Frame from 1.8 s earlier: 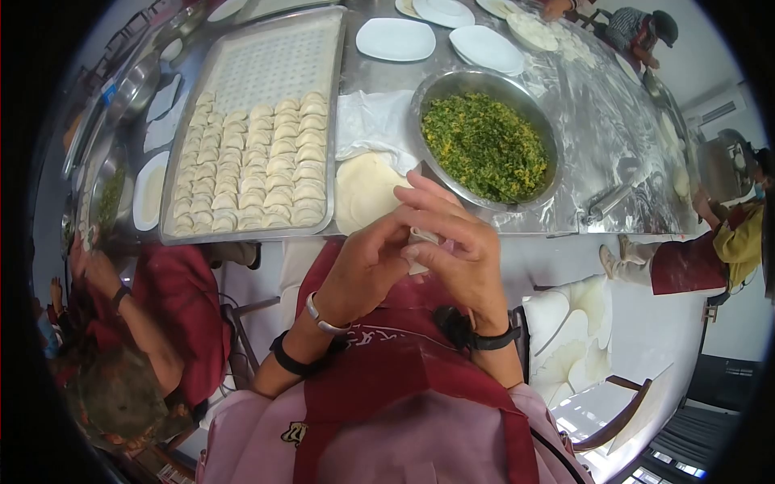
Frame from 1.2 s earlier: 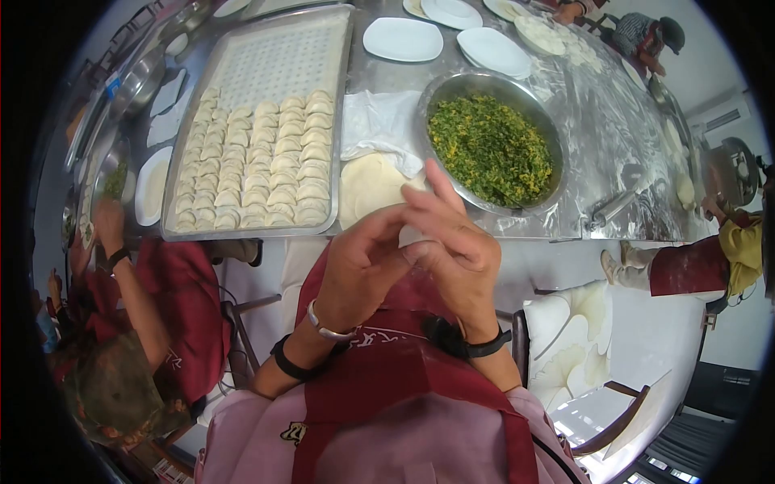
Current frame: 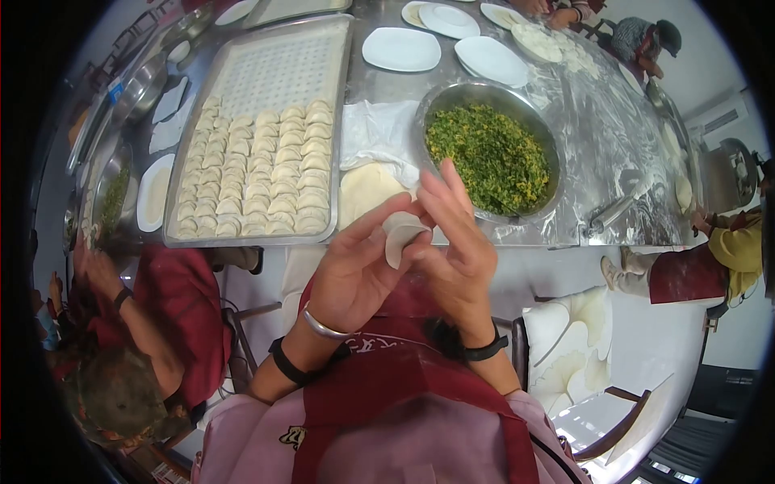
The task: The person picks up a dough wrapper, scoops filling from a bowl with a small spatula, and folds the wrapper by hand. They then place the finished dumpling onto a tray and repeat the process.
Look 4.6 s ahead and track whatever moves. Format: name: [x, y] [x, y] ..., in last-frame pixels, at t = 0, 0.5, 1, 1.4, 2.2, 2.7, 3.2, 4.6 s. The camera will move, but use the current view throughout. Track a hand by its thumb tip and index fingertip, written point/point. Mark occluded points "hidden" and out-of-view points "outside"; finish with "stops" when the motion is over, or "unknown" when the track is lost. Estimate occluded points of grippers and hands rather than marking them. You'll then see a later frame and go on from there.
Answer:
crescent dumpling: [402, 236] [404, 245] [395, 258] [391, 269] [402, 253] [402, 267] [396, 252] [352, 141]
left hand: [383, 233]/[408, 199] [386, 238]/[415, 205] [374, 230]/[417, 220] [370, 231]/[410, 233] [372, 222]/[416, 231] [374, 228]/[416, 236] [363, 223]/[408, 230] [356, 151]/[368, 131]
right hand: [406, 241]/[415, 198] [414, 238]/[417, 227] [405, 255]/[400, 242] [395, 270]/[389, 255] [400, 244]/[394, 235] [396, 258]/[390, 249] [385, 270]/[377, 231] [413, 210]/[413, 166]

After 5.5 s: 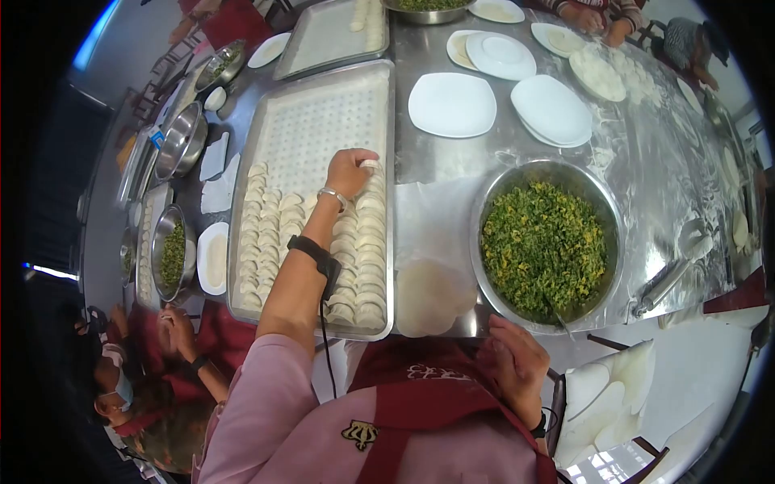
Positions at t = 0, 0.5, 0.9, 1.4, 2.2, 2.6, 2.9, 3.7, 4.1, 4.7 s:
round dough wrapper: hidden hidden hidden hidden [431, 336] [450, 346] [454, 350] [455, 345] [458, 336] [490, 286]
small metal spatula: [558, 317] [558, 317] [558, 317] [558, 317] [558, 317] [558, 317] [550, 310] [572, 276] [554, 266] [563, 264]
left hand: [369, 171]/[375, 158] [367, 169]/[375, 157] [404, 269]/[415, 257] [417, 364]/[420, 356] [408, 315]/[444, 307] [451, 341]/[468, 333] [456, 351]/[469, 343] [458, 351]/[468, 339] [457, 336]/[472, 321] [477, 272]/[501, 263]
right hand: [498, 344]/[496, 333] [487, 341]/[485, 327] [462, 339]/[459, 330] [441, 339]/[437, 326] [455, 362]/[454, 353] [565, 348]/[579, 333] [555, 338]/[561, 328] [575, 282]/[569, 279] [576, 275]/[571, 270] [594, 285]/[589, 274]

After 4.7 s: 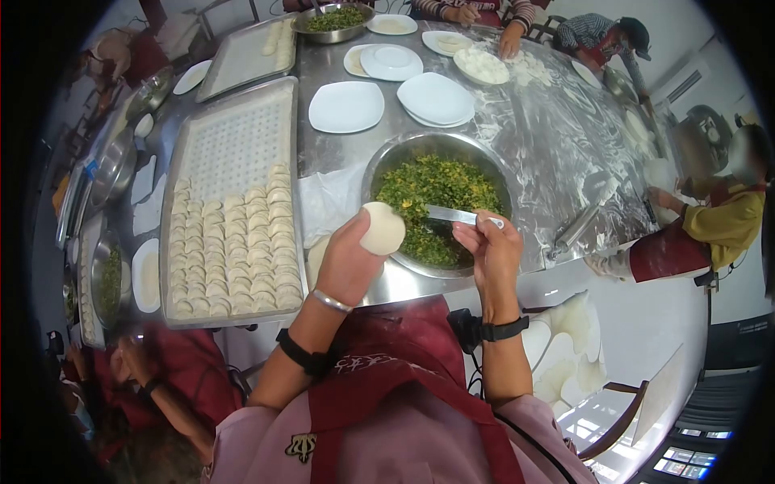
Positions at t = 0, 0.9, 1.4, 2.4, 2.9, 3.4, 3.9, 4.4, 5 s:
round dough wrapper: [381, 229] [393, 236] [390, 247] [392, 259] [383, 274] [365, 252] [363, 250] [363, 257] [363, 262]
small metal spatula: [458, 217] [443, 240] [445, 239] hidden hidden hidden hidden hidden [453, 281]
left hand: [366, 214]/[389, 210] [371, 217]/[403, 217] [361, 226]/[395, 226] [362, 235]/[399, 236] [395, 283]/[403, 255] [360, 258]/[369, 230] [356, 261]/[358, 236] [358, 271]/[358, 241] [359, 272]/[360, 243]
right hand: [484, 217]/[478, 211] [467, 233]/[460, 230] [474, 233]/[466, 227] [438, 290]/[439, 270] [400, 275]/[398, 267] [385, 261]/[389, 233] [373, 264]/[379, 242] [376, 265]/[377, 249] [368, 274]/[371, 241]

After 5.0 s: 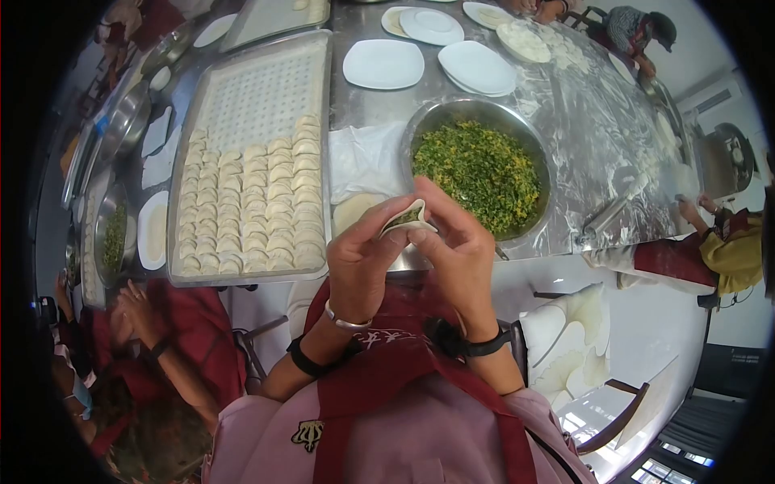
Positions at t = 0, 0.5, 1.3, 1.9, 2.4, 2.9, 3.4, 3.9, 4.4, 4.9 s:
round dough wrapper: [408, 220] [402, 226] [402, 236] [399, 230] [402, 234] [401, 246] [407, 254] [406, 253] [409, 265] [405, 252]
left hand: [404, 232]/[406, 199] [402, 234]/[405, 207] [403, 245]/[411, 218] [403, 242]/[406, 211] [403, 244]/[407, 206] [405, 247]/[406, 209] [406, 257]/[401, 204] [402, 252]/[393, 209] [404, 271]/[405, 218] [399, 269]/[402, 231]
right hand: [413, 234]/[419, 198] [413, 235]/[412, 219] [410, 246]/[405, 233] [412, 239]/[413, 218] [411, 237]/[409, 220] [404, 250]/[400, 233] [400, 258]/[395, 232] [402, 249]/[399, 236] [396, 267]/[389, 245] [388, 266]/[384, 239]

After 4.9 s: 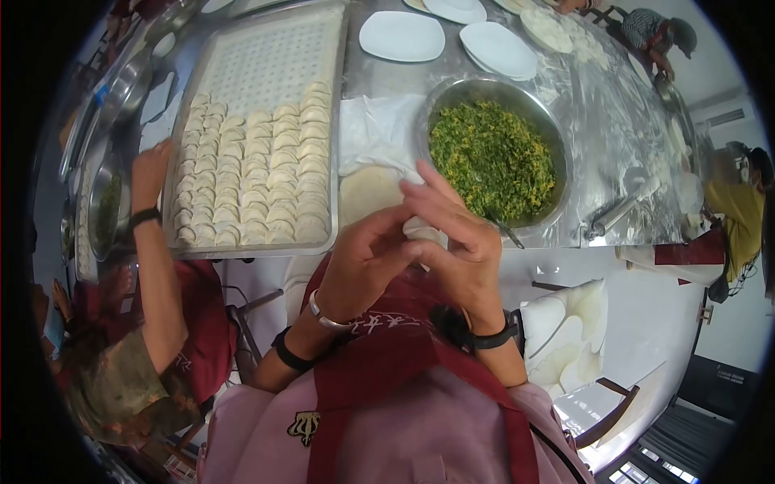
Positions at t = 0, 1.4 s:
left hand: [414, 251]/[419, 210] [400, 225]/[423, 190]
right hand: [405, 247]/[403, 218] [414, 224]/[428, 173]

